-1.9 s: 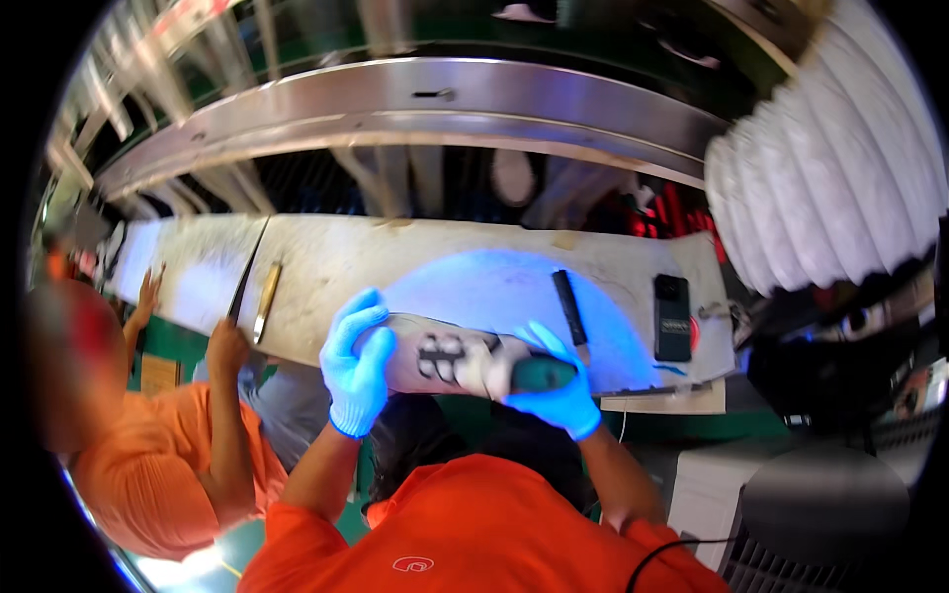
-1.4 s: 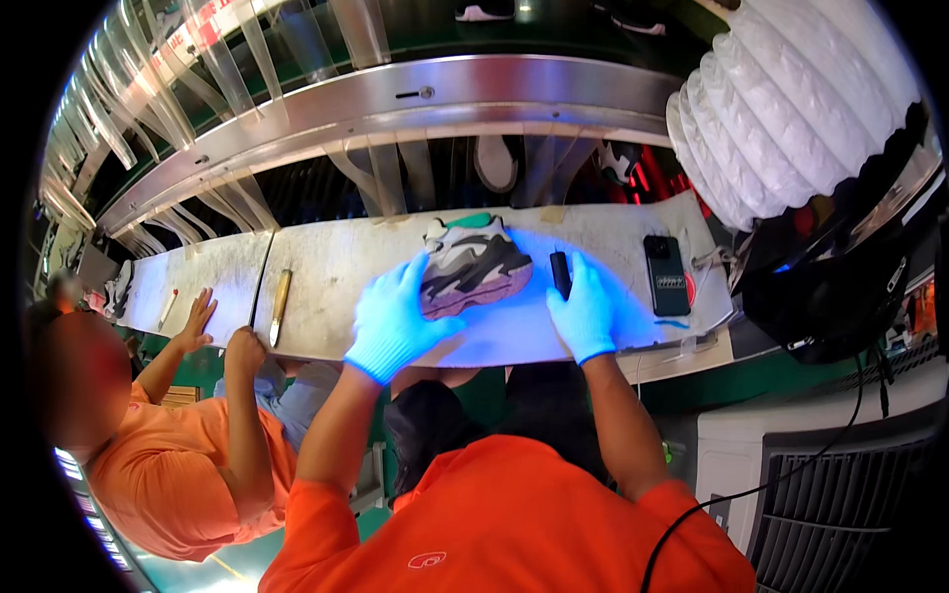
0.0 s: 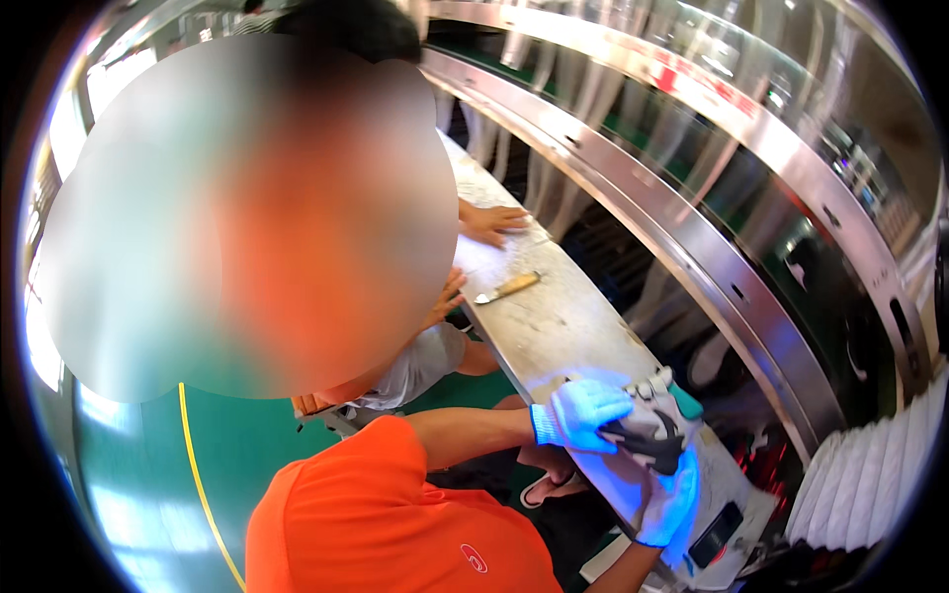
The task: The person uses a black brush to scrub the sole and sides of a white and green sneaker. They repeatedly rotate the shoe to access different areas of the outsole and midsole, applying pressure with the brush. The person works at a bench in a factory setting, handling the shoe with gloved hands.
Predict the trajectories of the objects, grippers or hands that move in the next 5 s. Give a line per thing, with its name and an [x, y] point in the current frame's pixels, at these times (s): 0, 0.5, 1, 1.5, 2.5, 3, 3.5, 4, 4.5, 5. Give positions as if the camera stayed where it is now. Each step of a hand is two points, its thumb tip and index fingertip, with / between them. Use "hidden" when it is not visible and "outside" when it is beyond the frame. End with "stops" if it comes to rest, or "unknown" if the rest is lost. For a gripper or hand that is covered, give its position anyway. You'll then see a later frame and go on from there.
grey sneaker with pink sole on green last: [652, 423] [647, 439] [920, 301] [899, 224] hidden hidden hidden hidden hidden hidden
white and grey sneaker upper on green last: hidden hidden hidden hidden [736, 473] [654, 462] [623, 416] [624, 417] [593, 422] [665, 470]
black and pink shoe sole: [865, 355] [865, 355] [865, 355] [865, 355] [865, 355] [865, 355] [861, 336] [713, 448] [632, 475] [635, 525]
left hand: [610, 445]/[628, 404] [611, 339]/[606, 325] [599, 393]/[601, 378] [603, 389]/[603, 376] [601, 390]/[611, 366] [620, 471]/[655, 424] [601, 451]/[608, 403] [601, 452]/[613, 407] [540, 471]/[571, 440] [652, 491]/[682, 454]
right hand: [684, 472]/[686, 453] [668, 488]/[659, 461] [895, 328]/[917, 340] [696, 372]/[707, 375] [753, 492]/[754, 483] [772, 432]/[797, 416] [862, 364]/[866, 365] [650, 511]/[657, 506] [592, 520]/[615, 512] [638, 528]/[664, 512]

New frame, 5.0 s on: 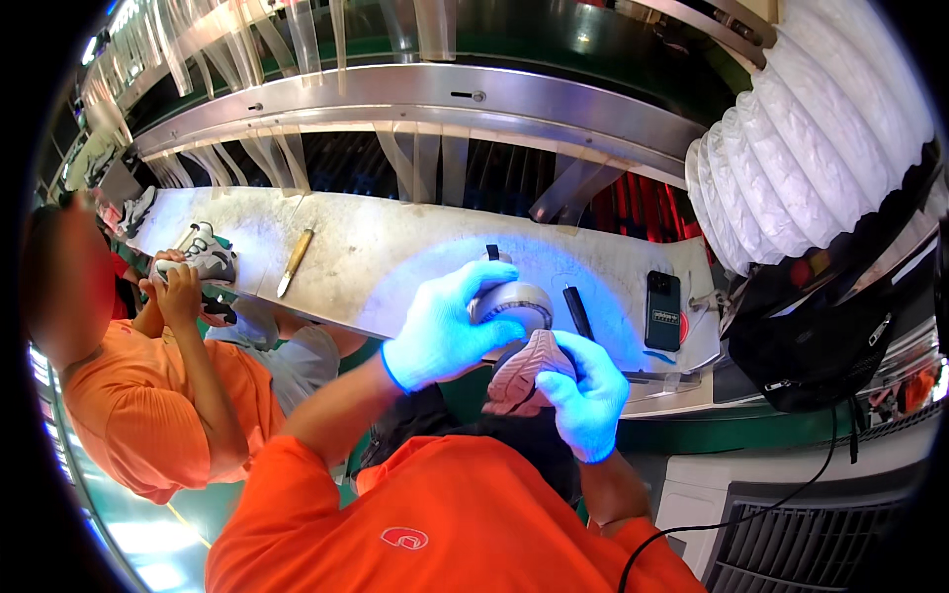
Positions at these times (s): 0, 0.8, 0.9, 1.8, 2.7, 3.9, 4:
white and grey sneaker upper on green last: [509, 301] [485, 335] [487, 335] [486, 335] [480, 337] [478, 326] [478, 326]
black and pink shoe sole: [526, 374] [489, 391] [490, 392] [492, 390] [498, 407] [468, 387] [468, 389]
left hand: [517, 329]/[511, 274] [485, 414]/[468, 389] [494, 414]/[467, 391] [499, 409]/[464, 402] [466, 415]/[482, 367] [462, 425]/[461, 352] [464, 428]/[462, 354]
right hand: [539, 371]/[552, 337] [498, 405]/[515, 375] [498, 408]/[515, 380] [501, 407]/[515, 390] [467, 414]/[505, 364] [452, 413]/[482, 355] [452, 414]/[482, 354]

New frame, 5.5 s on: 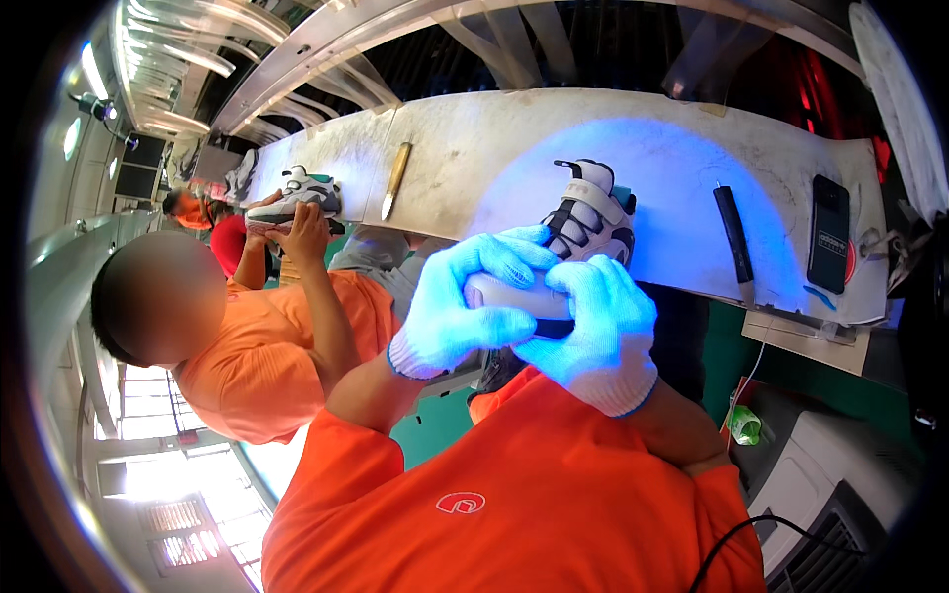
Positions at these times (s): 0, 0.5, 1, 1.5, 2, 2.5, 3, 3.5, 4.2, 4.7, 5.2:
white and grey sneaker upper on green last: [571, 237] [588, 227] [578, 234] [566, 224] [569, 206] [571, 199] [571, 200] [567, 192] [572, 194] [582, 192] [580, 187]
black and pink shoe sole: [549, 325] [537, 309] [554, 308] [540, 293] [545, 271] [550, 257] [544, 255] [543, 244] [544, 244] [551, 245] [551, 243]
left hand: [525, 333]/[527, 281] [530, 335]/[541, 270] [525, 320]/[529, 254] [503, 303]/[516, 243] [508, 278]/[515, 219] [519, 259]/[510, 203] [504, 270]/[507, 207] [512, 238]/[519, 173] [541, 252]/[524, 182] [499, 243]/[580, 202] [505, 240]/[579, 205]
right hand: [517, 324]/[554, 281] [514, 319]/[557, 267] [547, 320]/[587, 275] [533, 306]/[570, 267] [531, 282]/[564, 230] [544, 287]/[593, 249] [549, 281]/[593, 253] [542, 269]/[586, 246] [535, 261]/[585, 221] [554, 270]/[600, 204] [555, 265]/[601, 205]

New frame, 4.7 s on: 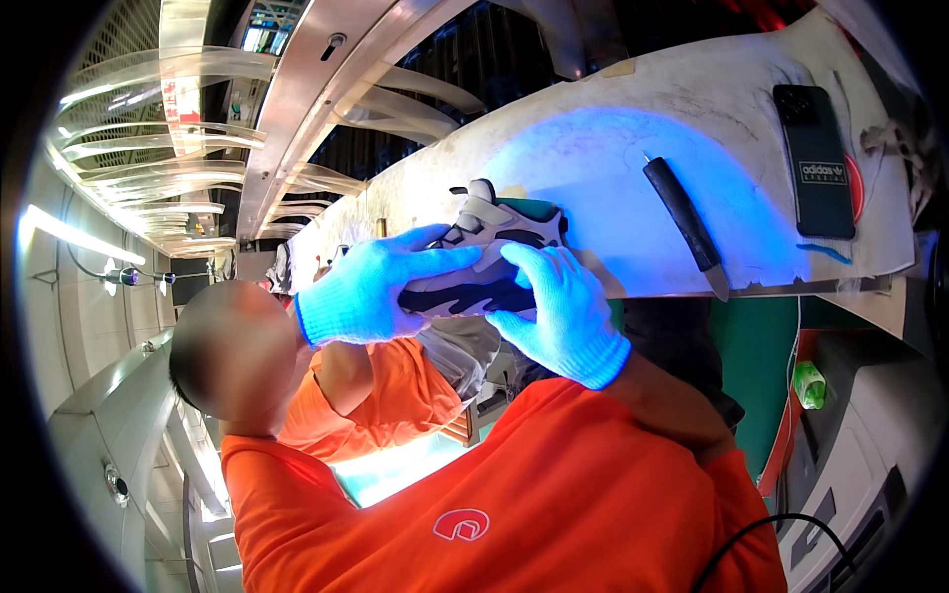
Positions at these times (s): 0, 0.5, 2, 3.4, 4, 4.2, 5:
white and grey sneaker upper on green last: [489, 237] [490, 230] [572, 250] [517, 319] [564, 335] [564, 331] [554, 326]
black and pink shoe sole: [472, 299] [473, 297] [623, 269] [487, 335] [574, 456] [573, 454] [534, 388]
left hand: [426, 313]/[482, 252] [432, 307]/[482, 255] [582, 373]/[569, 306] [508, 434]/[496, 432] [582, 478]/[555, 422] [579, 467]/[560, 423] [564, 417]/[542, 355]
right hand: [496, 314]/[505, 245] [496, 309]/[512, 242] [616, 333]/[637, 271] [502, 461]/[512, 391] [573, 486]/[597, 424] [575, 484]/[600, 427] [510, 456]/[517, 382]

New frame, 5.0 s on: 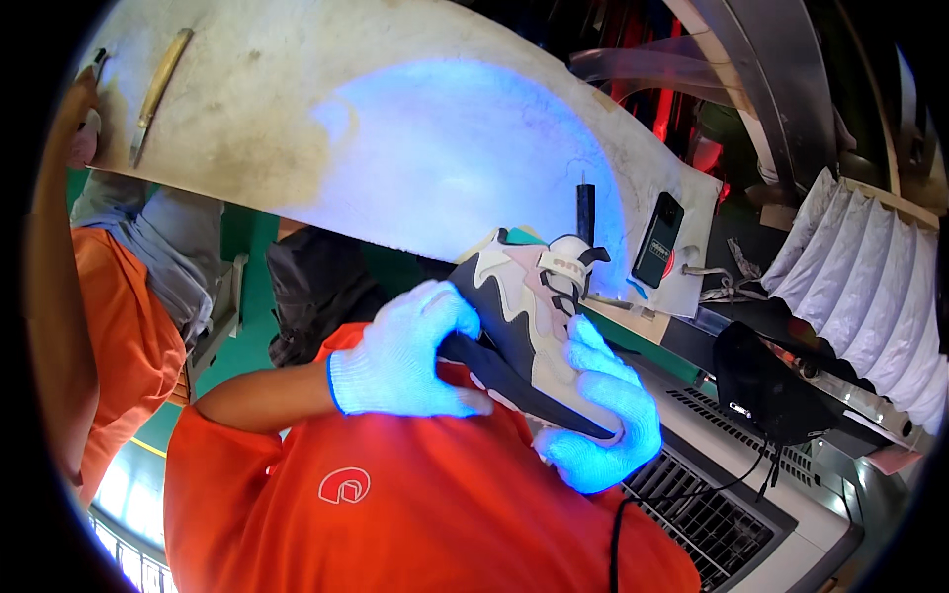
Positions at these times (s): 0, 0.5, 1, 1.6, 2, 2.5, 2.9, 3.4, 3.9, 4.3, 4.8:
white and grey sneaker upper on green last: [531, 311] [547, 290] [514, 204] [514, 208] [520, 204] [510, 184] [505, 204] [483, 153] [591, 211] [608, 220] [604, 270]
black and pink shoe sole: [497, 374] [546, 404] [542, 307] [498, 270] [511, 273] [517, 260] [476, 255] [535, 215] [621, 233] [646, 232] [634, 291]
left hand: [487, 394]/[476, 333] [533, 412]/[536, 376] [530, 318]/[559, 276] [457, 282]/[476, 238] [467, 275]/[481, 237] [492, 283]/[501, 236] [482, 173]/[500, 139] [477, 235]/[534, 134] [553, 266]/[593, 161] [561, 254]/[594, 149] [563, 321]/[590, 203]
right hand: [519, 450]/[582, 379] [535, 430]/[568, 424] [531, 334]/[559, 271] [514, 305]/[546, 244] [519, 305]/[554, 248] [508, 284]/[537, 228] [550, 228]/[570, 203] [621, 163]/[566, 164] [670, 261]/[656, 158] [623, 303]/[682, 149] [604, 389]/[688, 227]

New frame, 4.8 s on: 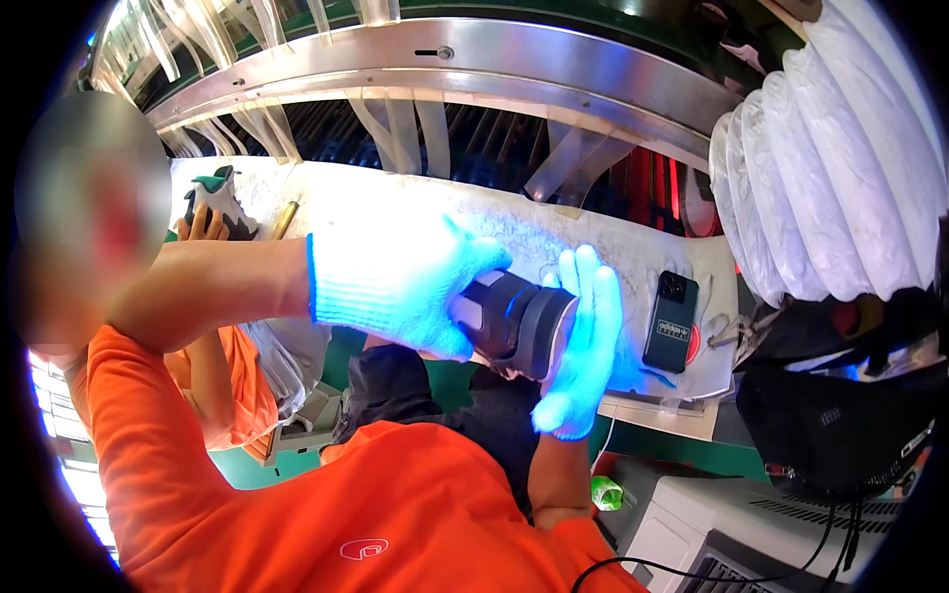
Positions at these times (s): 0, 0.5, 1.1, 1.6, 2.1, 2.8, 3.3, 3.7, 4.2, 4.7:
white and grey sneaker upper on green last: [494, 311] [481, 310] [483, 324] [487, 326] [510, 346] [550, 379] [515, 359] [490, 345] [476, 361] [399, 311]
black and pink shoe sole: [543, 334] [547, 344] [533, 353] [530, 357] [551, 365] [580, 387] [567, 414] [541, 405] [505, 405] [411, 363]
left hand: [463, 354]/[487, 270] [444, 342]/[487, 261] [459, 343]/[476, 284] [454, 358]/[497, 280] [469, 369]/[507, 306] [513, 368]/[523, 355] [528, 392]/[533, 368] [485, 421]/[507, 395] [448, 413]/[479, 324] [402, 396]/[341, 270]
right hand: [527, 435]/[607, 269] [474, 418]/[567, 280] [465, 411]/[538, 293] [472, 419]/[546, 302] [509, 435]/[570, 311] [606, 405]/[626, 315] [585, 417]/[607, 354] [545, 441]/[573, 366] [480, 441]/[540, 368] [565, 299]/[606, 270]

